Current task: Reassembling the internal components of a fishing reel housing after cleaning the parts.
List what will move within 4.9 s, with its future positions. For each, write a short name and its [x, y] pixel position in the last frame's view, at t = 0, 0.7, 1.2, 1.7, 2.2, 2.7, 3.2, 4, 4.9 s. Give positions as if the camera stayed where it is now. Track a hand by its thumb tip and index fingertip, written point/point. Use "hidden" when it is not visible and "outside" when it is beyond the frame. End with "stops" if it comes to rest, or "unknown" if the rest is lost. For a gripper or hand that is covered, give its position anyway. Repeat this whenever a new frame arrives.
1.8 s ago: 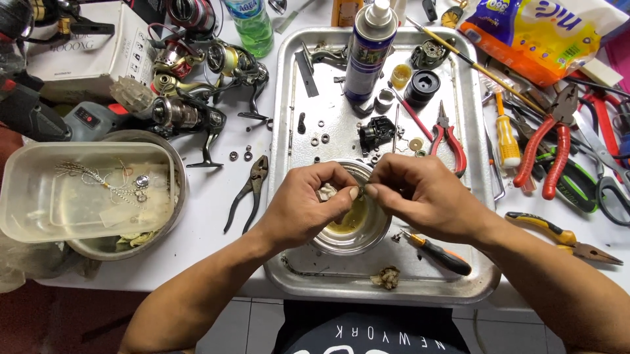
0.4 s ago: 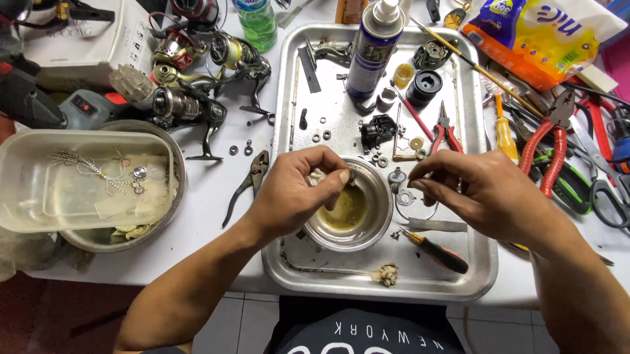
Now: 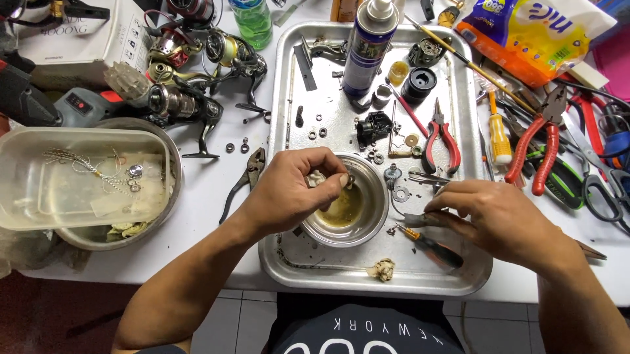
small metal bearing: [350, 181] [347, 176] [334, 153] [357, 173] [356, 170] [351, 166] stops
stained scrap of white tissue: [315, 179] [309, 173] [331, 166] [372, 169] [377, 171] [419, 181] [416, 207] [412, 250] [412, 250]
left hand: [347, 180]/[346, 183] [344, 175]/[343, 180] [326, 151]/[328, 154] [352, 177]/[357, 171] [347, 172]/[357, 171] [343, 168]/[350, 166] [342, 170]/[346, 170] stops
right hand: [436, 223]/[427, 213] [387, 184]/[383, 181] [323, 184]/[336, 158] [381, 177]/[370, 173] [383, 174]/[370, 160] [414, 196]/[412, 184] [404, 255]/[412, 253] [455, 88]/[465, 82] [453, 93]/[448, 92]

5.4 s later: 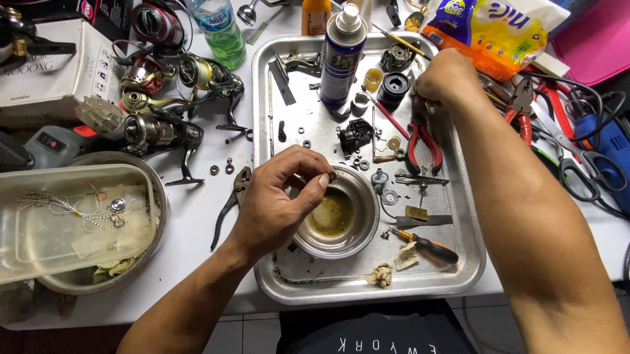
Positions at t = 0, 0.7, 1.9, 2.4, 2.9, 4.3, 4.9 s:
small metal bearing: [332, 176] [338, 182] [348, 186] [354, 188] [354, 190] [358, 192] [358, 193]
gray utility knife blade: hidden [424, 128] [403, 178] stops
left hand: [326, 180]/[330, 181] [332, 185]/[337, 184] [343, 188]/[349, 185] [349, 189]/[357, 185] [350, 192]/[356, 190] [351, 195]/[358, 193] [352, 196]/[359, 194]
right hand: [420, 88]/[429, 87] [432, 123]/[437, 120] [391, 182]/[386, 220] [391, 178]/[384, 215] [393, 180]/[386, 214] stops

